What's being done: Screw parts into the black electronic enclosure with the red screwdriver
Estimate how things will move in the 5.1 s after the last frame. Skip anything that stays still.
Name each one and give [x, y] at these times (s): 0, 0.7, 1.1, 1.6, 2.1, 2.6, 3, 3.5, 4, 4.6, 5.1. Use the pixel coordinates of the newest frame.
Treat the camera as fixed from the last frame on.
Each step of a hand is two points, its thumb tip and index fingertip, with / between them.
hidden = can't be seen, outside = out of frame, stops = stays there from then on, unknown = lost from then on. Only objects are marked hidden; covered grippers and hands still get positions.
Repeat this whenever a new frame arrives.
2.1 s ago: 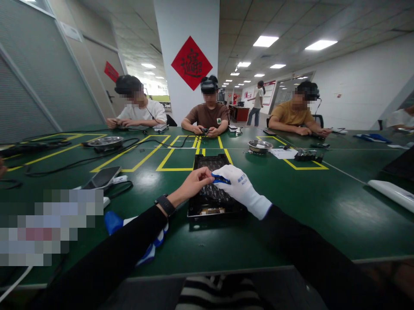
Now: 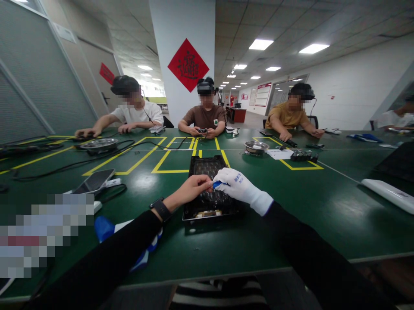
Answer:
red screwdriver: hidden [232, 175] [232, 175] [232, 175] [232, 175] [232, 175] [232, 175] [232, 175] [232, 175] [238, 184] [240, 184]
left hand: [213, 183]/[212, 189] [210, 176]/[213, 185] [210, 176]/[213, 186] [211, 178]/[213, 187] [210, 177]/[213, 188] [211, 178]/[213, 188] [211, 177]/[213, 188] [211, 177]/[213, 188] [210, 175]/[212, 185] [198, 154]/[200, 163] [188, 142]/[195, 151]
right hand: [216, 186]/[217, 187] [224, 203]/[223, 203] [220, 205]/[222, 198] [220, 206]/[223, 201] [220, 208]/[222, 200] [220, 208]/[223, 202] [220, 207]/[223, 202] [221, 204]/[223, 197] [240, 162]/[237, 169] [241, 179]/[234, 178] [240, 180]/[234, 179]

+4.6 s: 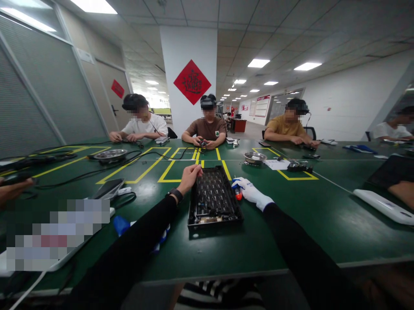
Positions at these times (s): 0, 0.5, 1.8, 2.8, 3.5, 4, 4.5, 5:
red screwdriver: [237, 193] [239, 193] [239, 170] [228, 177] stops
left hand: [202, 166]/[203, 174] [193, 156]/[199, 163] [215, 179]/[215, 186] [223, 198]/[223, 201] [223, 206]/[222, 205] stops
right hand: [240, 189]/[233, 188] [239, 189]/[234, 188] [241, 167]/[236, 167] [231, 172]/[222, 171] [229, 174]/[219, 174] [230, 175]/[220, 177] [228, 177]/[221, 177] [228, 178]/[223, 176]

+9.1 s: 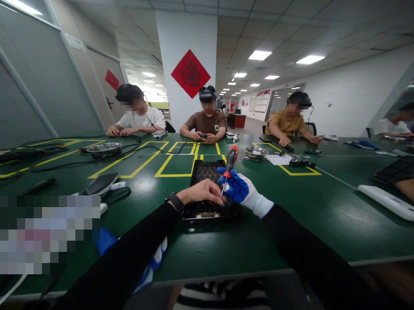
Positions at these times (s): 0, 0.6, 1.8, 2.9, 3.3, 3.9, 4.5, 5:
left hand: [222, 205]/[223, 203] [222, 205]/[224, 203] [222, 203]/[228, 201] [223, 203]/[228, 201] [223, 204]/[227, 203] [223, 205]/[225, 206] [222, 204]/[226, 204] [225, 195]/[226, 200]
right hand: [230, 170]/[221, 170] [229, 172]/[222, 171] [228, 172]/[223, 170] [232, 168]/[221, 169] [231, 171]/[223, 169] [231, 175]/[223, 174] [231, 176]/[226, 173] [234, 171]/[232, 168]

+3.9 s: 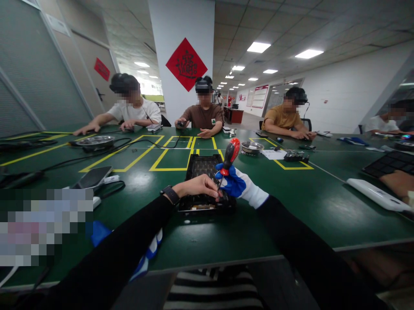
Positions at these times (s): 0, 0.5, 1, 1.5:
red screwdriver: [226, 166] [229, 166] [230, 162] [182, 143]
left hand: [217, 197]/[220, 198] [217, 197]/[221, 196] [220, 188]/[221, 193] [184, 155]/[191, 158]
right hand: [226, 168]/[218, 167] [226, 169]/[221, 166] [229, 164]/[227, 161] [222, 176]/[226, 172]

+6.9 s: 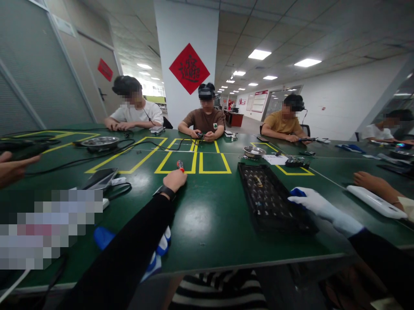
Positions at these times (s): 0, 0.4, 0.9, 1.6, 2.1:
black electronic enclosure: [270, 195] [216, 187] [213, 190] stops
red screwdriver: [180, 166] [197, 151] [216, 160] [244, 172] hidden
left hand: [184, 175]/[182, 178] [198, 162]/[193, 169] [220, 179]/[212, 183] [218, 179]/[215, 181] [204, 176]/[206, 167]
right hand: [289, 197]/[294, 200] [235, 186]/[241, 187] unknown

